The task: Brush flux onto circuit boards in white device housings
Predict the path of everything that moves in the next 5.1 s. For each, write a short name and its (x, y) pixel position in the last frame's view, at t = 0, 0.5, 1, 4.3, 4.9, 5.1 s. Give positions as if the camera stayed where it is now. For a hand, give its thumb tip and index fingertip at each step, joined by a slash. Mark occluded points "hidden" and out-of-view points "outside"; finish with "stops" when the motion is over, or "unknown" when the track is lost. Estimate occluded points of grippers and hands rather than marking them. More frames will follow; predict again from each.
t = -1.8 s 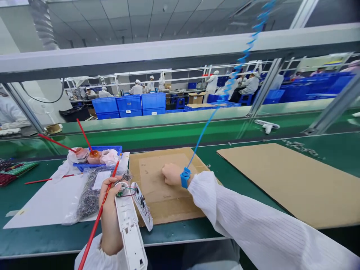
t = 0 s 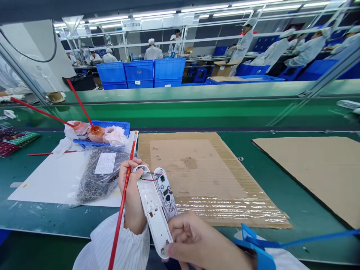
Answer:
white device housing with wired circuit board: (156, 210) (175, 142) (194, 106) (294, 104) stops
red-handled flux brush: (123, 202) (58, 166) hidden (99, 114) stops
left hand: (143, 169)/(136, 168) (44, 200)/(70, 180) unknown
right hand: (161, 248)/(167, 250) (173, 159)/(175, 169) (180, 114)/(180, 118) (177, 127)/(175, 132) stops

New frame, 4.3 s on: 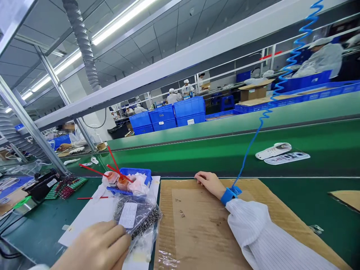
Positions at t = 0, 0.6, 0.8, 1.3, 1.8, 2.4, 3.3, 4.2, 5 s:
tangle of small metal springs: hidden hidden hidden hidden (192, 228) (200, 225) (196, 231) (201, 232) (201, 231)
left hand: (128, 249)/(133, 261) (147, 221)/(157, 222) (148, 218)/(156, 219) (143, 219)/(147, 225) (188, 223)/(193, 230) (194, 223)/(202, 227) (191, 226)/(198, 225) (192, 237)/(195, 247) (201, 234)/(202, 239)
right hand: (196, 176)/(195, 180) (196, 176)/(195, 181) (197, 177)/(194, 181) (197, 177)/(194, 182) (200, 183)/(196, 194) (202, 224)/(204, 224) (196, 223)/(194, 245) (206, 234)/(197, 235) (205, 226)/(197, 229)

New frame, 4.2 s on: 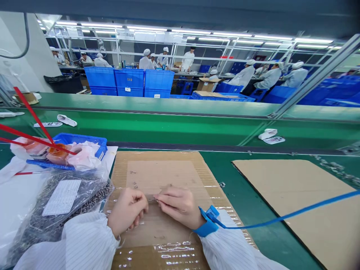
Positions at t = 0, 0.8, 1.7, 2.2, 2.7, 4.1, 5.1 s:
tangle of small metal springs: (154, 198) (155, 198) (151, 198) (152, 202) (151, 202) (158, 226) (153, 214)
left hand: (145, 202)/(146, 211) (154, 200)/(153, 203) (148, 199)/(147, 209) (148, 201)/(147, 211) (148, 203)/(147, 213) (150, 225)/(146, 238) (148, 214)/(142, 225)
right hand: (159, 201)/(151, 201) (160, 194)/(152, 196) (153, 190)/(155, 196) (149, 210)/(154, 202) (151, 203)/(150, 206) (164, 196)/(158, 198) (160, 215)/(164, 226)

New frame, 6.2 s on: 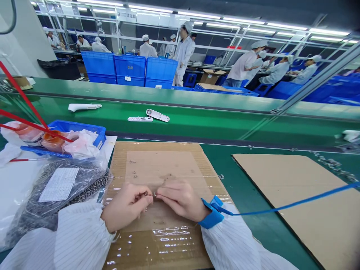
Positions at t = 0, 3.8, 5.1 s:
tangle of small metal springs: (151, 195) (163, 179) (163, 179)
white device housing with wired circuit board: (83, 107) hidden (193, 192)
left hand: (152, 197)/(151, 207) (135, 184)/(146, 184) (152, 201)/(155, 206)

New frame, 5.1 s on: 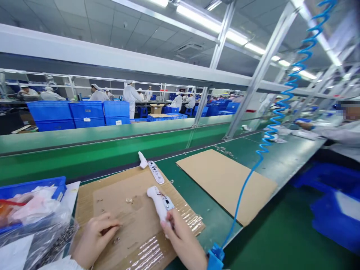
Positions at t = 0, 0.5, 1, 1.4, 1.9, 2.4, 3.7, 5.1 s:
white device housing with wired circuit board: (160, 205) (154, 212) (152, 208) (152, 215) (152, 216) (159, 220) (149, 214) (141, 146)

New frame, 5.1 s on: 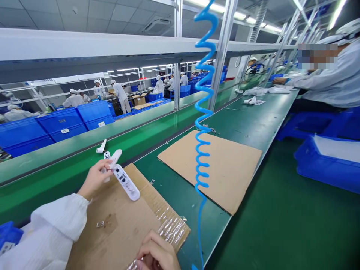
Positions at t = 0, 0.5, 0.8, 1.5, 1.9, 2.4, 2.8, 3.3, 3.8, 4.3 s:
white device housing with wired circuit board: (118, 171) outside (6, 250) outside outside outside outside outside outside outside
left hand: (114, 171)/(108, 171) outside/(18, 171) unknown
right hand: (135, 263)/(136, 262) (133, 261)/(133, 269) outside outside outside (83, 268)/outside outside outside (108, 267)/(109, 269) (112, 241)/(113, 247)

